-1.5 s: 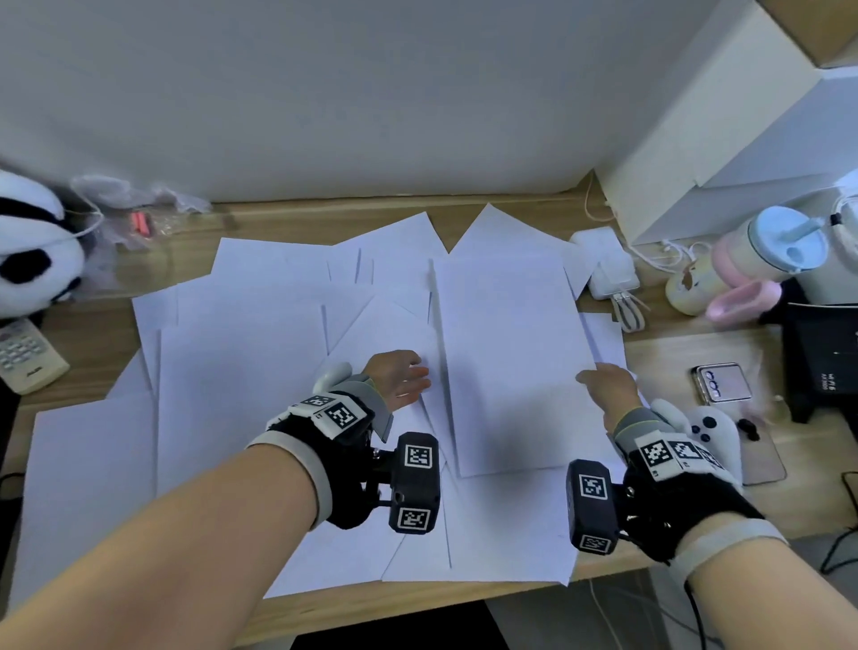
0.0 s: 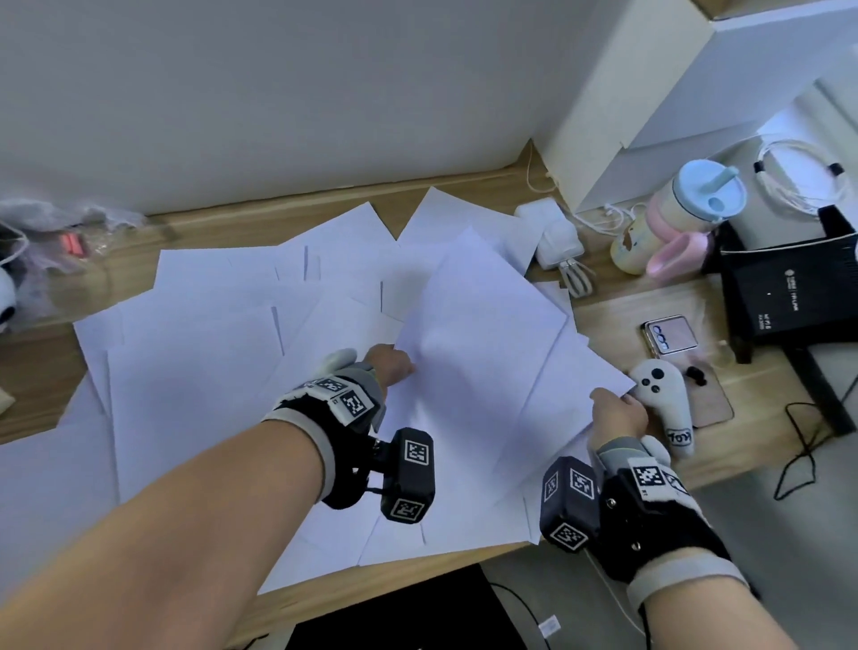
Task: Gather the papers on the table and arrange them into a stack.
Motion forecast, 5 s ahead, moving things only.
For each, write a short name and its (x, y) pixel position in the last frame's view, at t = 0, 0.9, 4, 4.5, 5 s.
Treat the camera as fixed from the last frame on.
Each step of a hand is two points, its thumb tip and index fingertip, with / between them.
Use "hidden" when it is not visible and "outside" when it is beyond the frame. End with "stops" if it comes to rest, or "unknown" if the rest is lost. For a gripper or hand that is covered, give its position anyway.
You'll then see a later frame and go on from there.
stack of white papers: (469, 348) (408, 385) (388, 351) (391, 355) (394, 358)
white paper sheet: (194, 395) (194, 395) (231, 356) (233, 347) (233, 337)
left hand: (411, 363)/(402, 359) (329, 392)/(347, 385) (172, 417)/(176, 426) unknown
right hand: (590, 393)/(592, 387) (467, 401)/(464, 398) (449, 355)/(452, 340) unknown

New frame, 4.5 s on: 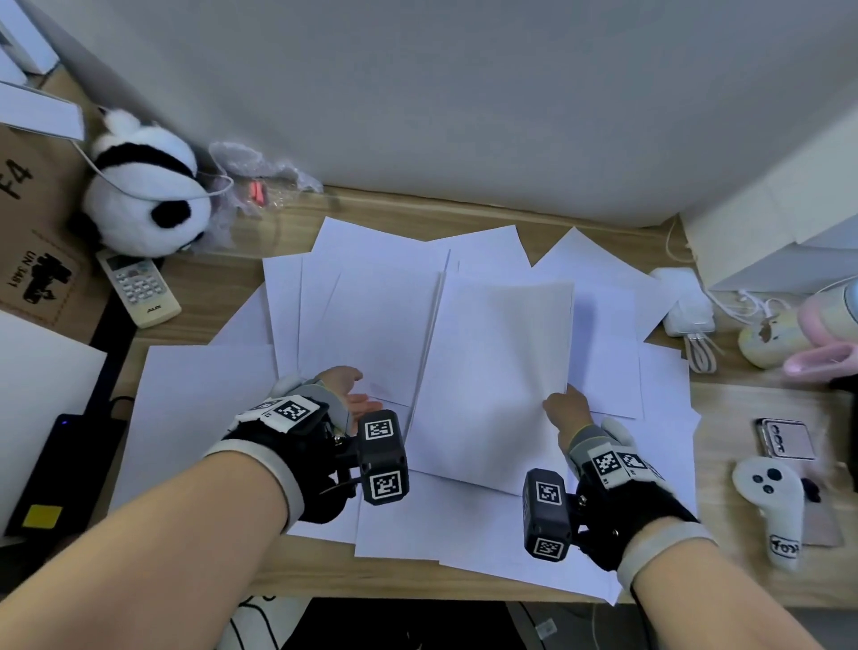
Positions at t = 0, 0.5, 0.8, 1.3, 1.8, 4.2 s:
stack of white papers: (503, 372) (503, 375) (504, 377) (459, 415) (488, 316) (459, 397)
white paper sheet: (372, 321) (376, 312) (386, 403) (376, 364) hidden hidden
white paper sheet: hidden hidden hidden hidden (501, 523) (584, 451)

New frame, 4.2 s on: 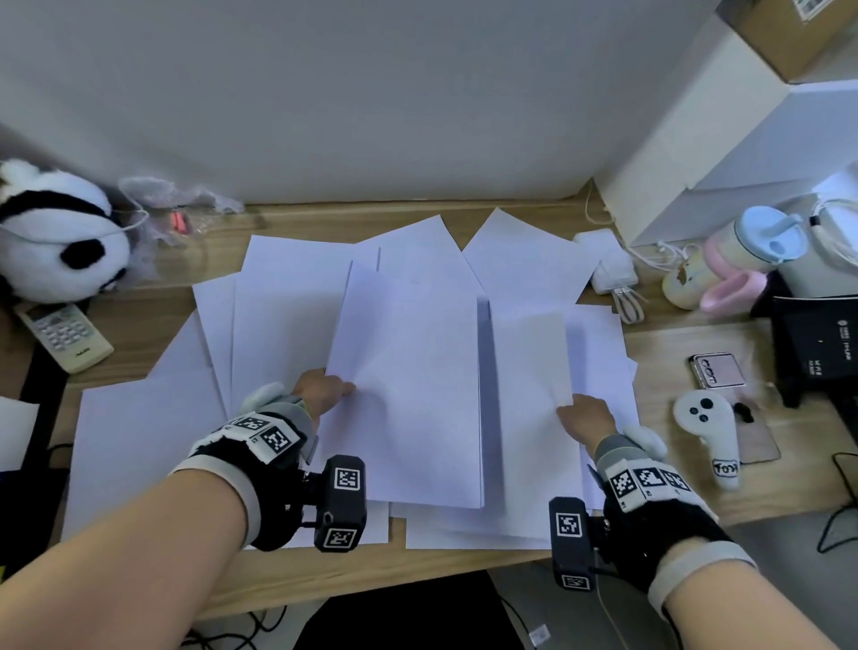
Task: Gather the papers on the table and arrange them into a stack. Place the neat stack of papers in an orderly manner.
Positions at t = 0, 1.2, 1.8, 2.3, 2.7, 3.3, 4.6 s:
stack of white papers: (406, 386) (382, 397) (420, 400) (401, 375) (410, 381) (411, 377) (411, 387)
white paper sheet: (536, 415) (485, 311) hidden hidden hidden hidden hidden
white paper sheet: (601, 362) (601, 362) (601, 362) (560, 368) (540, 342) hidden hidden
white paper sheet: (527, 264) (527, 264) (527, 264) (527, 264) (527, 264) (527, 264) (581, 221)
left hand: (348, 378)/(335, 379) (337, 422)/(359, 408) (353, 408)/(359, 394) (326, 371)/(335, 363) (341, 393)/(347, 379) (366, 363)/(362, 379) (347, 392)/(348, 383)
right hand: (564, 408)/(563, 418) (526, 316)/(517, 308) (492, 370)/(485, 368) (489, 393)/(530, 359) (529, 368)/(515, 362) (384, 356)/(377, 366) (622, 314)/(618, 294)

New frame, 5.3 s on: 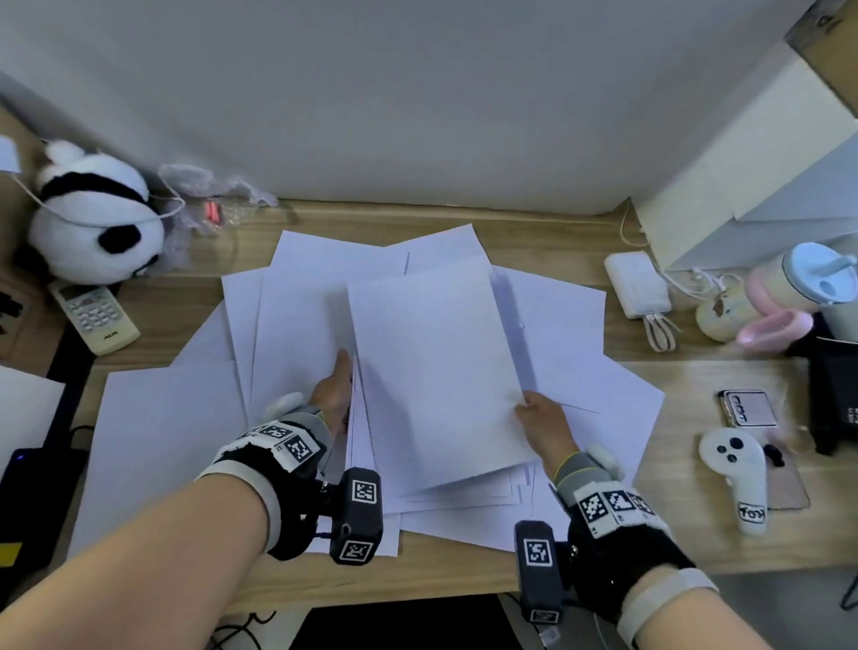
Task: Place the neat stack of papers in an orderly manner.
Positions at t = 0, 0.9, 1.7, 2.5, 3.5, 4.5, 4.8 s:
stack of white papers: (436, 402) (476, 407) (484, 418) (481, 418) (511, 282) (516, 394) (515, 393)
white paper sheet: (617, 415) (634, 438) (761, 285) (522, 401) hidden hidden hidden
few white paper sheets: (302, 328) (302, 328) (302, 328) (302, 328) (302, 328) (302, 328) (321, 340)
left hand: (349, 346)/(368, 382) (405, 409)/(413, 390) (407, 414)/(422, 409) (433, 395)/(432, 403) (453, 303)/(449, 289) (285, 372)/(265, 360) (292, 378)/(231, 375)
right hand: (525, 408)/(507, 396) (628, 453)/(632, 454) (754, 286)/(754, 262) (530, 403)/(526, 400) (556, 305)/(571, 295) (575, 393)/(568, 392) (576, 395)/(574, 387)

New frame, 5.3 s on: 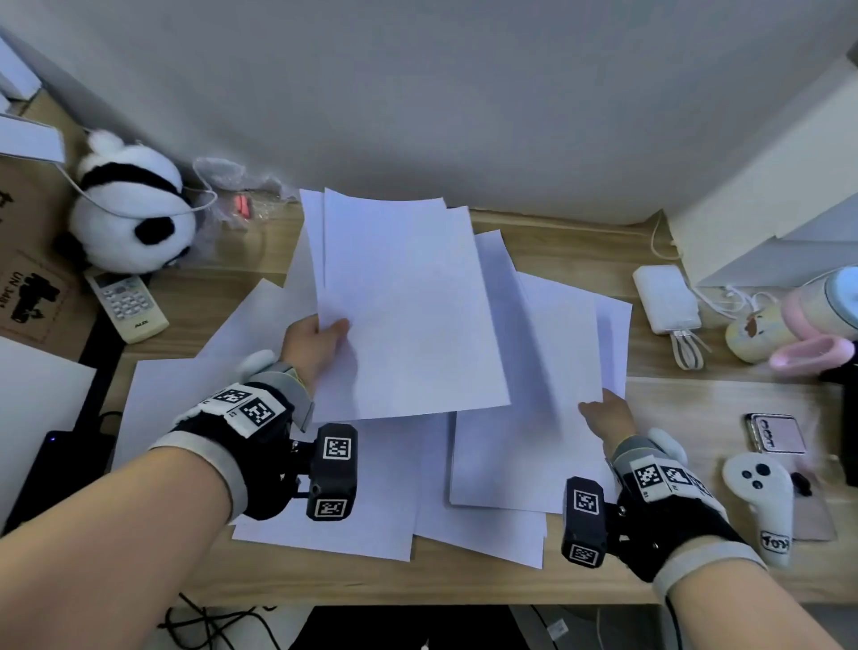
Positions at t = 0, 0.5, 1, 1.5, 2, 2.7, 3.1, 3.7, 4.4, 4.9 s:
stack of white papers: (530, 415) (503, 404) (517, 412) (522, 415) (522, 415) (522, 416) (519, 420) (517, 427) (505, 414) (509, 409)
few white paper sheets: (402, 308) (503, 384) hidden hidden hidden hidden hidden hidden hidden hidden
white paper sheet: (168, 399) (168, 399) (168, 399) (206, 401) (322, 419) (366, 434) (358, 422) (493, 398) hidden hidden
white paper sheet: hidden (356, 291) (356, 291) (356, 291) (356, 291) (356, 291) (356, 291) (356, 291) (352, 326) (367, 308)
left hand: (348, 320)/(356, 324) (427, 381)/(428, 393) (380, 377)/(392, 368) (335, 397)/(315, 366) (338, 365)/(318, 359) (312, 380)/(274, 385) (311, 349)/(314, 358) (405, 333)/(421, 319) (305, 345)/(272, 331) (299, 335)/(306, 335)
right hand: (588, 409)/(578, 402) (569, 404)/(564, 403) (572, 423)/(579, 417) (575, 426)/(583, 419) (574, 425)/(582, 420) (570, 429)/(584, 425) (566, 430)/(575, 423) (580, 404)/(566, 410) (559, 418)/(574, 409) (566, 421)/(577, 411)

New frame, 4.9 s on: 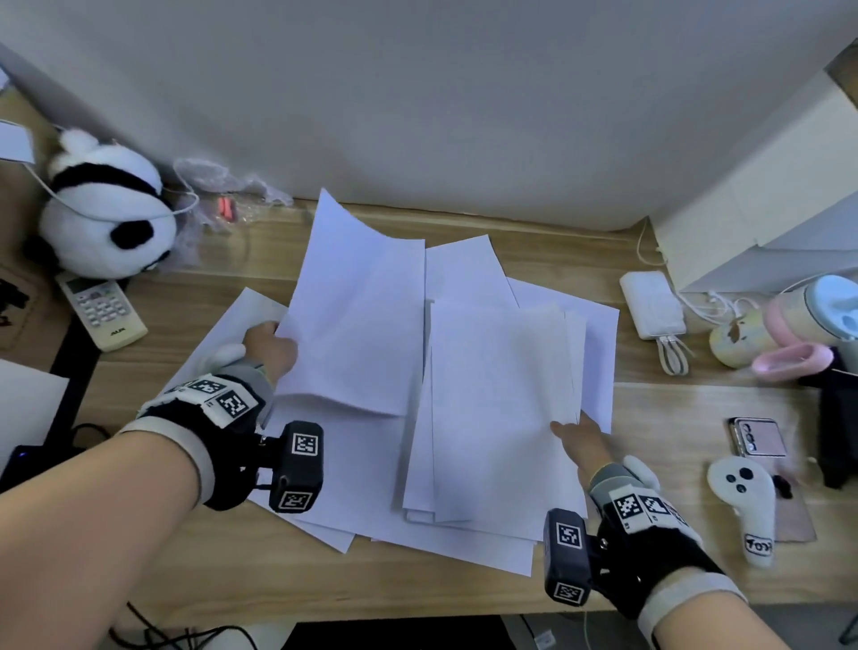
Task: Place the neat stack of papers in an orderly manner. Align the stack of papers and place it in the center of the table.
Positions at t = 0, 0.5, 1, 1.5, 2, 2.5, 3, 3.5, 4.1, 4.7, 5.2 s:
stack of white papers: (499, 415) (496, 429) (492, 417) (484, 412) (491, 410) (490, 441) (490, 416) (504, 371) (507, 320) (516, 305) (495, 323)
white paper sheet: (355, 315) (451, 261) (495, 406) hidden hidden hidden hidden hidden hidden hidden hidden
white paper sheet: (463, 272) (463, 272) (463, 272) (401, 308) (408, 249) (483, 291) (489, 374) hidden hidden hidden hidden
left hand: (285, 342)/(292, 342) (379, 312)/(386, 303) (428, 408)/(427, 399) (357, 357)/(352, 380) (405, 266)/(402, 270) (490, 373)/(496, 379) (497, 463)/(505, 482) (427, 357)/(402, 342) (432, 350)/(426, 322) (440, 353)/(430, 330) (440, 352)/(432, 328)
right hand: (556, 427)/(566, 417) (553, 422)/(560, 418) (535, 428)/(548, 423) (535, 431)/(544, 423) (537, 433)/(545, 422) (543, 436)/(547, 427) (528, 419)/(531, 420) (549, 423)/(552, 406) (537, 369)/(552, 344) (538, 349)/(542, 343) (527, 359)/(537, 345)

